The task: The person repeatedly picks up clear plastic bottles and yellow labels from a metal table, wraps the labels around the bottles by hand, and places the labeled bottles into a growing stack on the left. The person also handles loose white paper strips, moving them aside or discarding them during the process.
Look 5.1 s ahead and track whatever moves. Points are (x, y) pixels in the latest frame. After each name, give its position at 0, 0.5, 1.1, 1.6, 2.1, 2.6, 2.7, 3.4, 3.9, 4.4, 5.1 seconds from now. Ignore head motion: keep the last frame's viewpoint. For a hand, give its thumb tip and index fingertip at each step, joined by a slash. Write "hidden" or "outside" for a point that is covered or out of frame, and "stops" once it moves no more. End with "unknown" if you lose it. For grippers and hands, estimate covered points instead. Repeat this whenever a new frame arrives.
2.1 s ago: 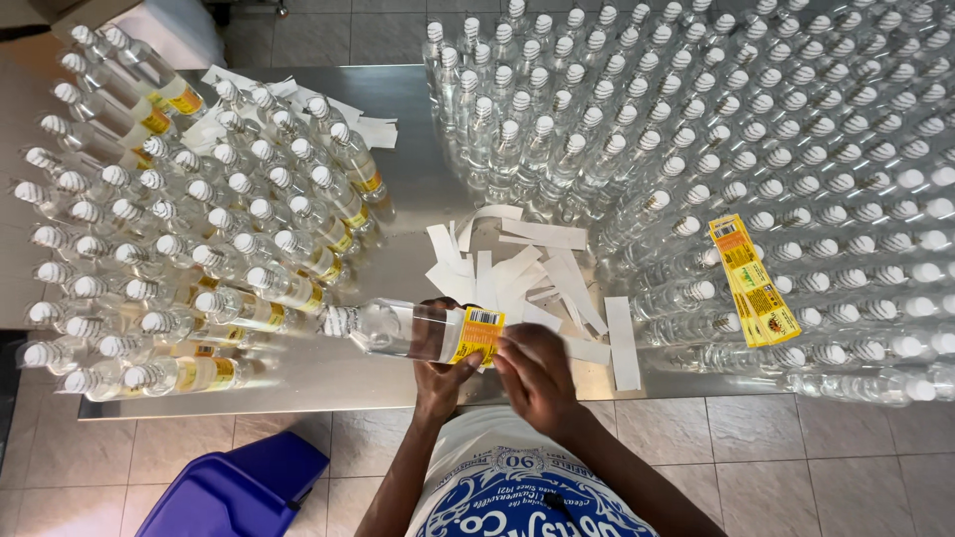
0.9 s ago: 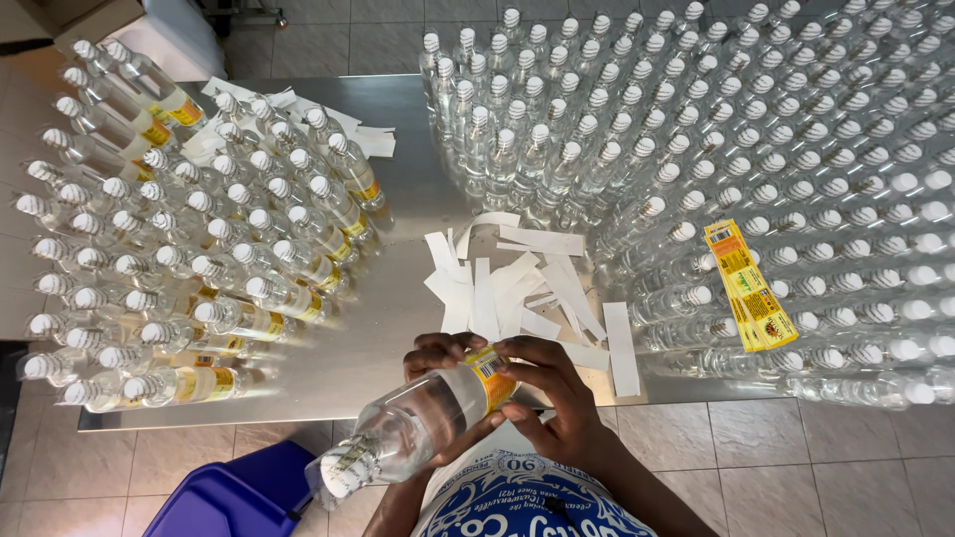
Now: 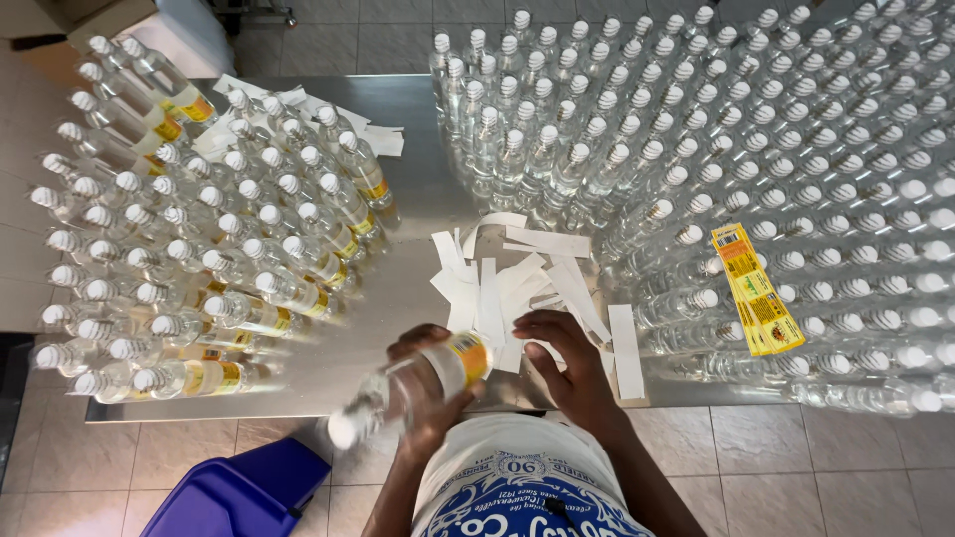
clear plastic bottle with yellow label: (418, 385) (314, 354) (283, 325) stops
clear plastic bottle with white cap: hidden hidden hidden hidden hidden (607, 175) (605, 173) (606, 201) (507, 296) (519, 323) (519, 323)
yellow label with white back: hidden hidden (742, 284) (647, 357) (449, 343) (414, 373) (409, 378) (436, 360) (503, 350) (504, 341) (531, 353)
left hand: (474, 389)/(433, 349) (341, 344)/(269, 367) (331, 338)/(327, 348) (546, 343)/(544, 310) (443, 340)/(447, 322) (404, 370)/(400, 360) (399, 374)/(395, 365) (416, 359)/(419, 350) (478, 333)/(483, 332) (482, 335)/(491, 337) (496, 325)/(501, 327)
right hand: (534, 358)/(516, 344) (573, 354)/(568, 341) (748, 301)/(773, 290) (656, 319)/(655, 314) (592, 255)/(615, 229) (589, 178)/(632, 172) (586, 181)/(628, 176) (584, 207)/(631, 196) (499, 312)/(528, 315) (526, 303)/(515, 291) (520, 326)/(524, 296)

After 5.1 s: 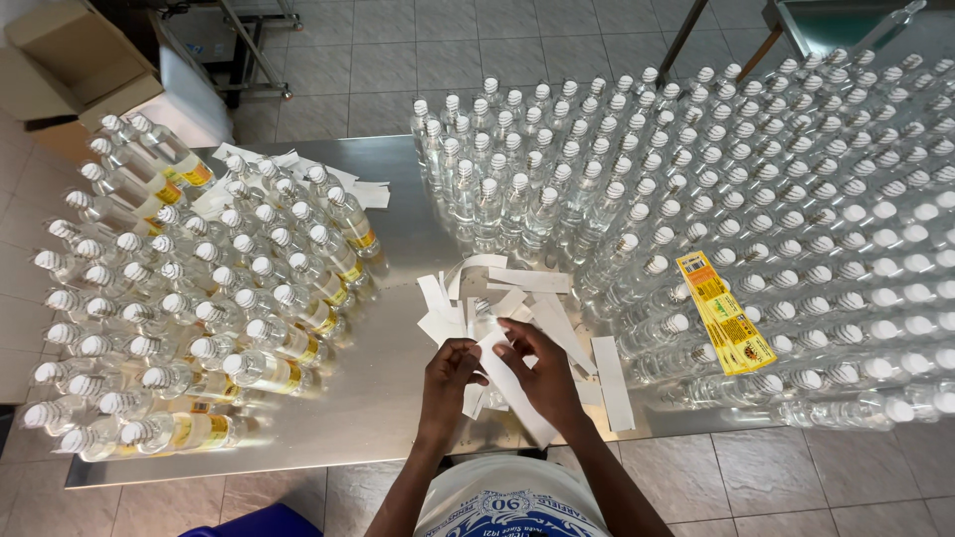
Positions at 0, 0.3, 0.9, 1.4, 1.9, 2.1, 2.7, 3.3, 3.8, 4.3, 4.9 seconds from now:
yellow label with white back: (513, 383) (504, 368) (511, 348) (526, 367) (516, 357) (506, 353) (529, 348) (670, 332) (506, 346) (496, 360) (492, 376)
white backing paper strip: hidden hidden hidden hidden hidden hidden (498, 348) (538, 322) hidden hidden hidden
left hand: (479, 358)/(484, 360) (484, 362)/(487, 352) (481, 355)/(481, 351) (494, 349)/(502, 335) (489, 371)/(494, 334) (507, 362)/(512, 335) (480, 335)/(498, 330) (522, 311)/(532, 307) (489, 336)/(503, 345) (478, 372)/(474, 376) (487, 383)/(475, 385)
right hand: (501, 357)/(503, 328) (495, 363)/(492, 345) (541, 347)/(537, 348) (537, 350)/(533, 336) (526, 350)/(519, 347) (510, 362)/(502, 356) (547, 350)/(539, 346) (697, 352)/(693, 339) (557, 385)/(544, 378) (527, 371)/(520, 366) (510, 376)/(515, 379)

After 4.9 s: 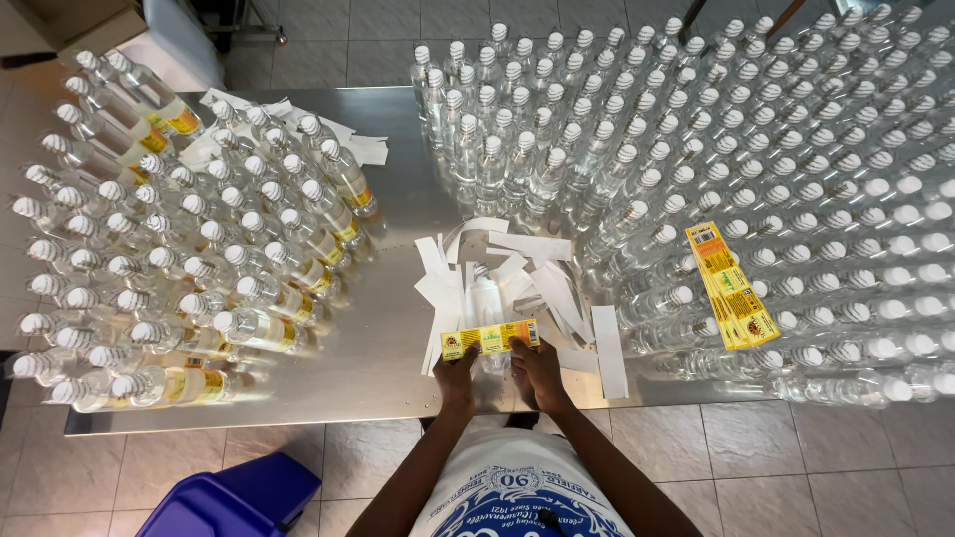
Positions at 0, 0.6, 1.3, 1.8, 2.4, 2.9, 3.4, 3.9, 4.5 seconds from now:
clear plastic bottle with white cap: (488, 319) (488, 319) (485, 312) (487, 289) (459, 302) (475, 333) (445, 334) (435, 323) (420, 332)
yellow label with white back: (489, 339) (490, 340) (481, 327) (489, 325) (491, 332) (495, 371) (471, 357) (462, 344) (450, 348)
white paper strip: hidden hidden hidden (494, 276) (472, 238) (490, 275) (528, 239) (534, 284) (534, 284)
left hand: (484, 345)/(471, 347) (486, 346)/(472, 348) (479, 337)/(470, 341) (462, 339)/(443, 317) (490, 352)/(458, 319) (497, 386)/(470, 341) (470, 377)/(454, 332) (467, 361)/(448, 322) (467, 358)/(445, 304)
right hand: (507, 339)/(512, 342) (506, 340)/(512, 341) (499, 326)/(495, 334) (508, 338)/(495, 317) (496, 358)/(512, 300) (475, 305)/(466, 297) (545, 282)/(539, 262) (523, 319)/(512, 310) (458, 375)/(462, 323)

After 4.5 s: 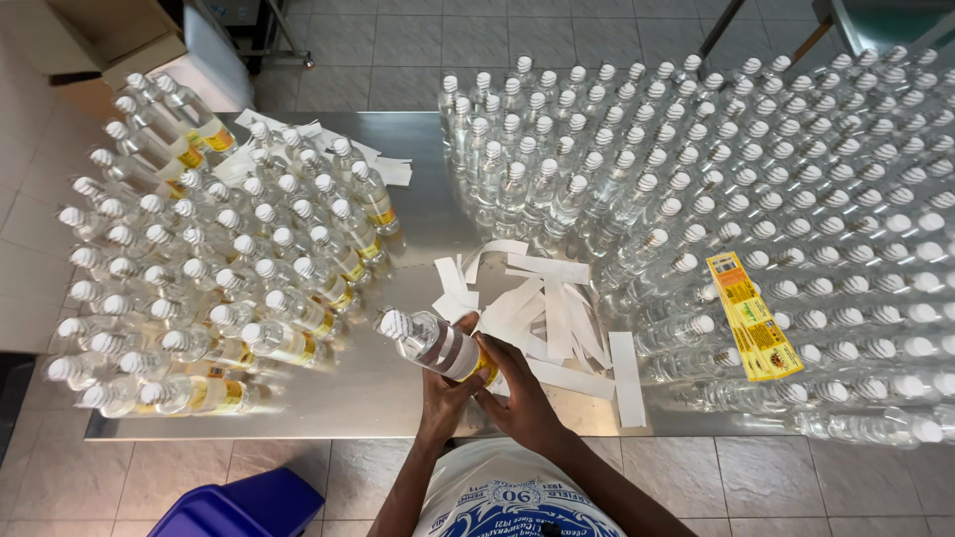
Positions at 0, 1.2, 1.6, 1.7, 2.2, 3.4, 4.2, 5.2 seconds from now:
clear plastic bottle with white cap: (446, 351) hidden (246, 363) stops
clear plastic bottle with white cap: hidden hidden hidden hidden hidden (617, 318) (503, 352) (503, 352)
yellow label with white back: (480, 367) hidden (305, 359) stops
yellow label with white back: hidden (749, 308) (735, 309) (734, 305) (548, 333) (453, 355) (486, 341) (517, 315)
right hand: (476, 396)/(482, 344) (713, 358)/(714, 346) (747, 322)/(764, 316) (755, 322)/(764, 318) (553, 373)/(562, 360) (587, 320)/(630, 301) (512, 307)/(512, 307) (525, 331)/(535, 305)

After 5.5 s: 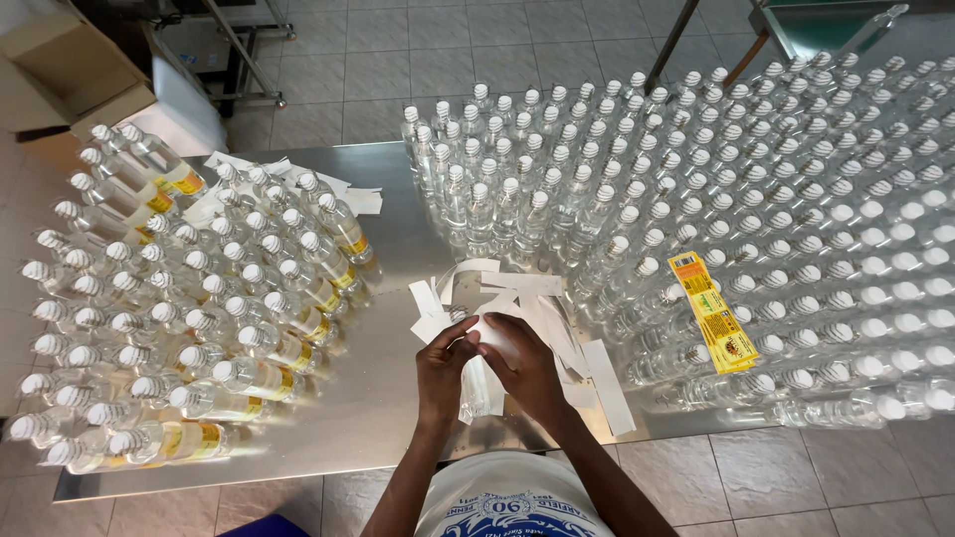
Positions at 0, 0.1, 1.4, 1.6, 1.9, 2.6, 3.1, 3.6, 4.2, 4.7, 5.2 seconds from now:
yellow label with white back: (489, 337) (488, 338) (507, 350) (488, 331) (487, 333) (510, 361) (496, 343) (485, 344) (459, 356) (474, 349) (485, 353)
white backing paper strip: hidden hidden hidden (528, 313) (525, 327) (521, 346) (542, 340) (515, 339) (587, 353) stops
left hand: (475, 345)/(474, 327) (474, 347)/(472, 329) (479, 347)/(488, 343) (450, 356)/(463, 353) (438, 362)/(429, 343) (510, 352)/(512, 345) (481, 351)/(485, 341) (478, 353)/(480, 347) (440, 361)/(430, 341) (444, 355)/(451, 336) (439, 357)/(441, 334)
right hand: (483, 356)/(489, 327) (486, 355)/(489, 328) (521, 351)/(517, 347) (561, 330)/(560, 325) (543, 329)/(540, 325) (525, 347)/(517, 342) (569, 325)/(564, 327) (518, 344)/(508, 327) (604, 344)/(608, 347) (476, 379)/(500, 348) (520, 365)/(519, 356)

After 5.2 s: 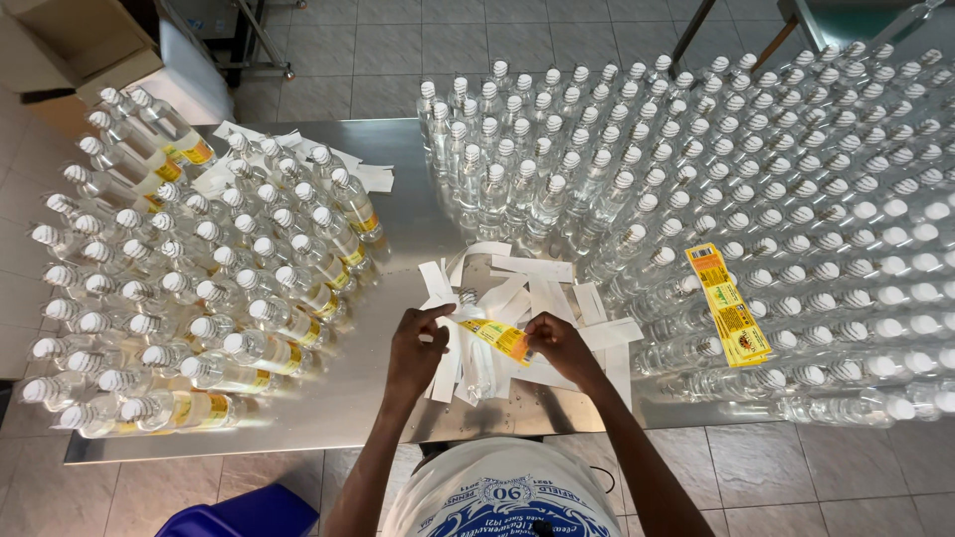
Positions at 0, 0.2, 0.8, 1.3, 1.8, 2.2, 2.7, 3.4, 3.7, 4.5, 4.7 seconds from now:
clear plastic bottle with white cap: (476, 345) (476, 345) (476, 345) (476, 345) (476, 345) (476, 345) (472, 348) (477, 343) (482, 342) (487, 301) (457, 319)
yellow label with white back: (494, 337) (492, 334) (478, 365) (476, 368) (477, 370) (476, 371) (476, 371) (478, 362) (482, 354) (500, 346) (495, 364)
left hand: (448, 339)/(452, 316) (448, 333)/(448, 321) (451, 369)/(427, 361) (450, 372)/(425, 362) (450, 371)/(426, 362) (449, 371)/(426, 362) (447, 372)/(430, 359) (477, 366)/(436, 347) (477, 361)/(449, 347) (504, 364)/(481, 331) (495, 378)/(479, 332)
right hand: (528, 350)/(527, 341) (535, 348)/(530, 335) (507, 359)/(509, 353) (502, 362)/(508, 357) (503, 363)/(508, 359) (501, 363)/(506, 358) (498, 363)/(501, 359) (486, 369)/(502, 355) (489, 362)/(495, 357) (490, 373)/(506, 325) (480, 389)/(498, 328)

